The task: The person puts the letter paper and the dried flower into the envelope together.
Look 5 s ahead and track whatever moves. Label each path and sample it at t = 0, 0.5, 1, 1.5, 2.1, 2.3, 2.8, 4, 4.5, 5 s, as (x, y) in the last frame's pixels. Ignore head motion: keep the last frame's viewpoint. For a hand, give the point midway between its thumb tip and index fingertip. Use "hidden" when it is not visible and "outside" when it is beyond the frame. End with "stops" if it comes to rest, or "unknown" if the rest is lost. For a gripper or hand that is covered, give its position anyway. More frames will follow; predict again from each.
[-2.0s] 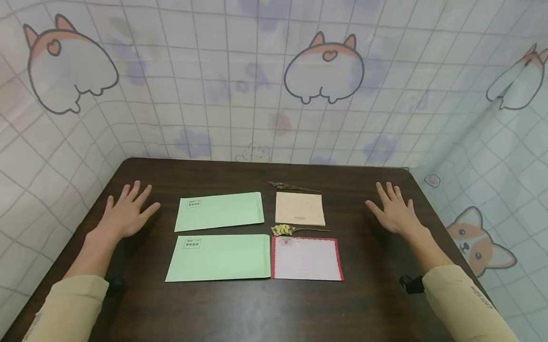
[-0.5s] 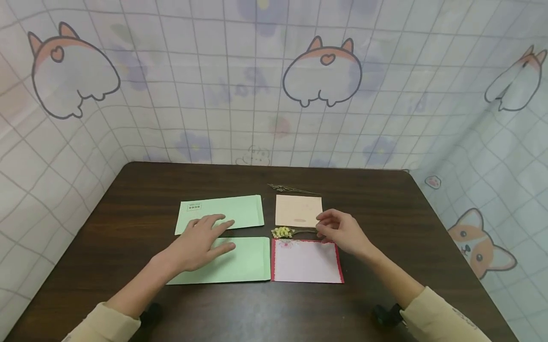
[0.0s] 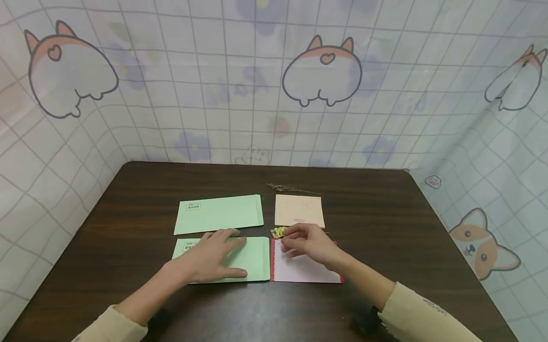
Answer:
right hand: (282, 237) (267, 245) (263, 248) (260, 250) (280, 246) (299, 244) (327, 239) (329, 236) (325, 237) (321, 240)

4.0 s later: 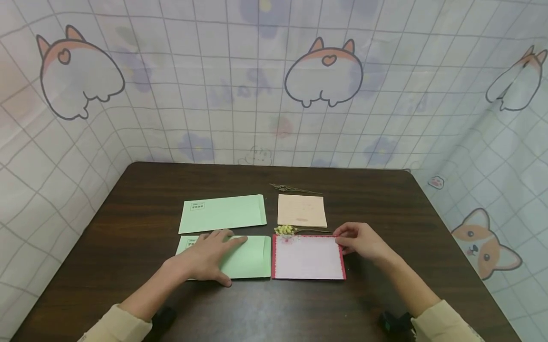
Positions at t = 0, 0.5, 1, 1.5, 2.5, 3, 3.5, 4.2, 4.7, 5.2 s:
red-bordered pink letter paper: (307, 256) (300, 255) (299, 258) (286, 257) (270, 257) (269, 258) (270, 258) (269, 258) stops
right hand: (331, 235) (327, 236) (323, 239) (312, 236) (298, 237) (289, 238) (282, 239) (274, 238) (271, 241) (283, 240)

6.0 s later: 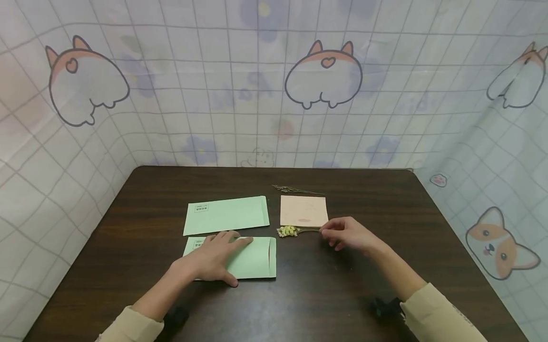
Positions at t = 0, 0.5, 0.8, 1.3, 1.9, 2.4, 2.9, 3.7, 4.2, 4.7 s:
yellow dried flower: (297, 231) (297, 230) (297, 230) (299, 229) (298, 226) (296, 227) (290, 237) (281, 244) (284, 244) (285, 241)
right hand: (320, 230) (326, 228) (327, 228) (328, 230) (328, 231) (329, 231) (323, 236) (309, 242) (303, 243) (297, 243)

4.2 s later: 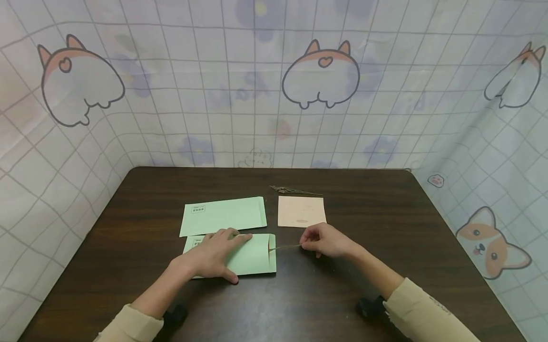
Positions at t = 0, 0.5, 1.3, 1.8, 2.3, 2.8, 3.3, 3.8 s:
left hand: (246, 253) (247, 253) (249, 254) (249, 254) (249, 254) (249, 255) (250, 236) (247, 216)
right hand: (300, 244) (294, 244) (284, 242) (277, 242) (273, 241) (273, 241) (278, 235) (273, 216)

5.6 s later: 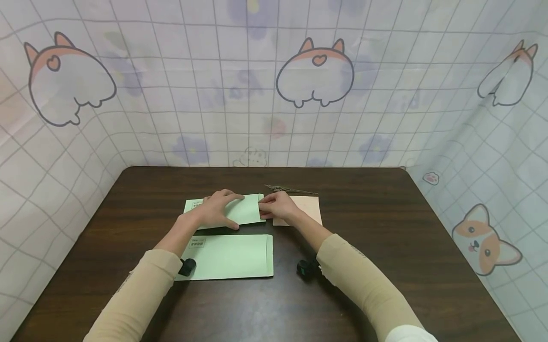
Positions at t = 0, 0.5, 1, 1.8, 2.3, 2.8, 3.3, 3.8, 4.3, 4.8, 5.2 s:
peach letter paper: (297, 211) (297, 211) (297, 211) (297, 210) (297, 211) (294, 209) (292, 204) (285, 209) (282, 211) (278, 210) (273, 211)
right hand: (259, 203) (261, 203) (287, 198) (312, 198) (313, 199) (313, 193) (311, 191) (303, 194) (300, 196) (295, 195) (291, 196)

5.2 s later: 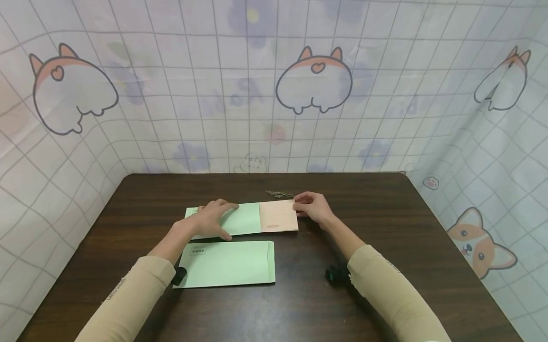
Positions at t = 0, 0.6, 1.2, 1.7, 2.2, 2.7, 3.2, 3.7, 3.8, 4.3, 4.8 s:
peach letter paper: (274, 217) (268, 216) (267, 217) (266, 217) (264, 217) (263, 217) (263, 217) (263, 216) (263, 216) (262, 214) hidden
right hand: (291, 202) (286, 202) (279, 202) (275, 203) (271, 204) (269, 204) (268, 202) (268, 202) (268, 202) (266, 206) (288, 204)

